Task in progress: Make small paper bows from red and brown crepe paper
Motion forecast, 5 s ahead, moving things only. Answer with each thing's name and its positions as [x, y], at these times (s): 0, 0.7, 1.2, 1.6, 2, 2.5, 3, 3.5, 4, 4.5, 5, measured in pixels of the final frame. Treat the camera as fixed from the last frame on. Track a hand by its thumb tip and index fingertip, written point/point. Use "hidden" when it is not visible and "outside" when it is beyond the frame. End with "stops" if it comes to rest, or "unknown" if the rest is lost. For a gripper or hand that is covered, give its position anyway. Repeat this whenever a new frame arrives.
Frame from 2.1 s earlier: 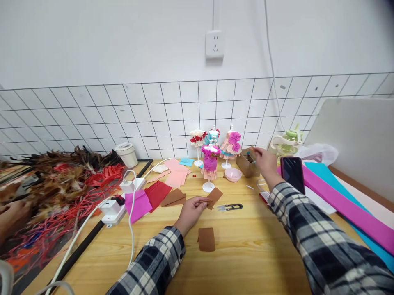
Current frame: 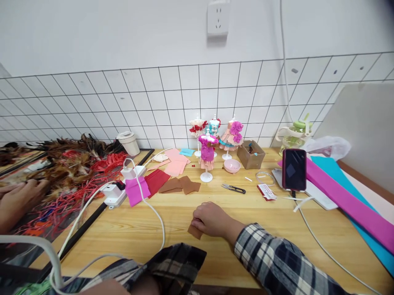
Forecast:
brown crepe paper rectangle: [196, 231] [194, 210] stops
thin white twist tie: hidden hidden hidden hidden hidden [269, 178] [203, 193] [206, 194] [204, 187] [206, 191] [203, 191]
right hand: [193, 224]/[199, 223] [213, 193]/[210, 191] [270, 193]/[269, 193] [270, 196]/[274, 197] [271, 196]/[271, 196] [270, 180]/[268, 183] [205, 191]/[207, 195] [208, 193]/[208, 196] [209, 191]/[206, 187] [208, 191]/[207, 192] [206, 193]/[203, 193]

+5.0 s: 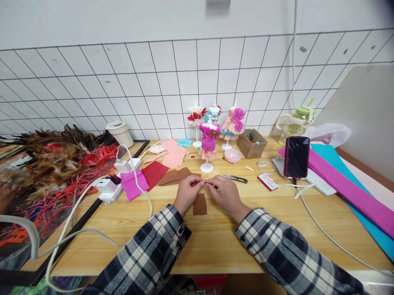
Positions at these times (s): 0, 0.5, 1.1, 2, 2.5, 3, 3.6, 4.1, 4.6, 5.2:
thin white twist tie: [204, 182] [205, 183] [206, 183] [220, 174] [263, 138] hidden hidden hidden hidden hidden
left hand: [205, 182]/[205, 183] [205, 183]/[205, 184] [206, 185]/[205, 187] [198, 179]/[197, 180] [197, 178]/[196, 178] [196, 177]/[193, 178] [200, 180]/[198, 179] [213, 186]/[214, 179] [207, 183]/[210, 191] [210, 185]/[212, 192]
right hand: [208, 184]/[205, 184] [208, 185]/[205, 184] [209, 184]/[207, 185] [225, 173]/[229, 175] [273, 134]/[274, 134] unknown

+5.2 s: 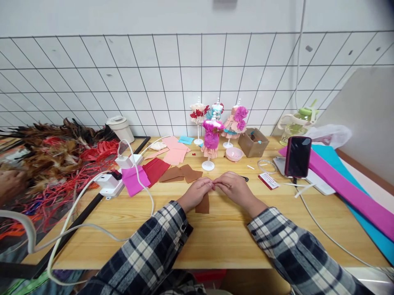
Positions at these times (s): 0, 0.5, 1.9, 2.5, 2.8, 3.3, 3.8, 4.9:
brown crepe paper rectangle: [203, 205] [203, 205] [209, 184] [214, 176] [212, 182] [211, 182] [208, 180] [212, 181]
left hand: [212, 183]/[214, 189] [214, 184]/[216, 186] [208, 180]/[206, 180] [205, 176]/[203, 174] [209, 184]/[210, 179] [208, 183]/[206, 183] [201, 179]/[200, 178] [213, 192]/[212, 194]
right hand: [218, 183]/[214, 182] [270, 178]/[268, 177] [225, 174]/[223, 163] [220, 176]/[216, 174] [218, 181]/[212, 177] [216, 183]/[210, 174] [214, 185]/[213, 186] [216, 191]/[215, 192]

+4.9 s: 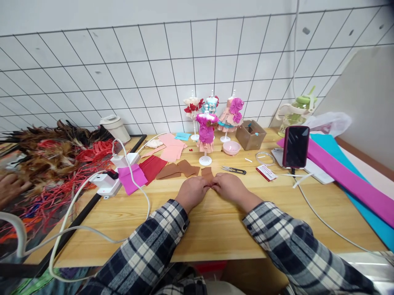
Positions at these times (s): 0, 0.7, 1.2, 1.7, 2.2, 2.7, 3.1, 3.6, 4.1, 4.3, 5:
brown crepe paper rectangle: [207, 176] [208, 177] [209, 177] [209, 178] [210, 179] [209, 180] [209, 180] [210, 182] stops

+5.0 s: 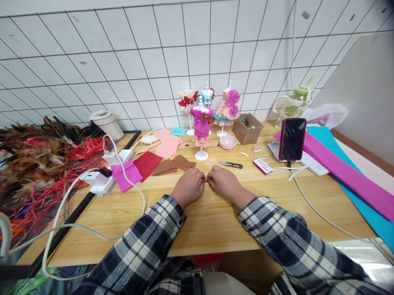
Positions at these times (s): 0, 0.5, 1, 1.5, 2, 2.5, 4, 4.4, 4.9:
brown crepe paper rectangle: [206, 179] [204, 178] [204, 176] [202, 172] [205, 174] [204, 174] [203, 169] stops
left hand: [204, 182]/[205, 180] [204, 179]/[204, 181] [203, 178]/[203, 178] [199, 175]/[199, 176] [201, 177]/[201, 177] [201, 177]/[201, 178] [201, 173]/[201, 173] [202, 174]/[202, 174] [198, 170]/[199, 170]
right hand: [210, 179]/[210, 182] [207, 179]/[209, 180] [208, 179]/[205, 177] [242, 157]/[241, 157] [264, 166]/[264, 166] [265, 165]/[263, 165] [201, 173]/[202, 175] [202, 171]/[203, 174] [202, 175]/[202, 172]

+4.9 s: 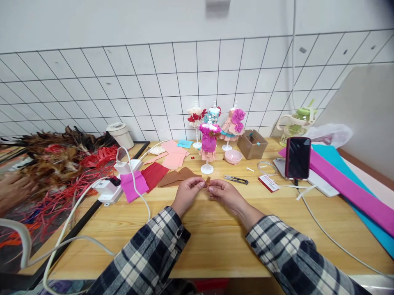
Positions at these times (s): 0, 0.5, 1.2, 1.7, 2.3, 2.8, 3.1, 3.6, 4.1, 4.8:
brown crepe paper rectangle: [207, 181] [215, 198] [208, 183] [215, 198] [210, 186] [212, 185] stops
left hand: [206, 184]/[206, 183] [212, 196]/[214, 198] [205, 185]/[204, 186] [212, 198]/[213, 200] [207, 189]/[207, 189] [212, 187]/[211, 188] [212, 190]/[211, 194] [208, 184]/[211, 189] [213, 188]/[213, 188] [213, 189]/[212, 191]
right hand: [209, 189]/[209, 185] [216, 192]/[216, 193] [210, 191]/[209, 192] [217, 192]/[215, 193] [211, 192]/[212, 194] [213, 185]/[213, 184] [212, 189]/[212, 187] [212, 189]/[212, 186] [212, 187]/[213, 184] [216, 188]/[212, 174]

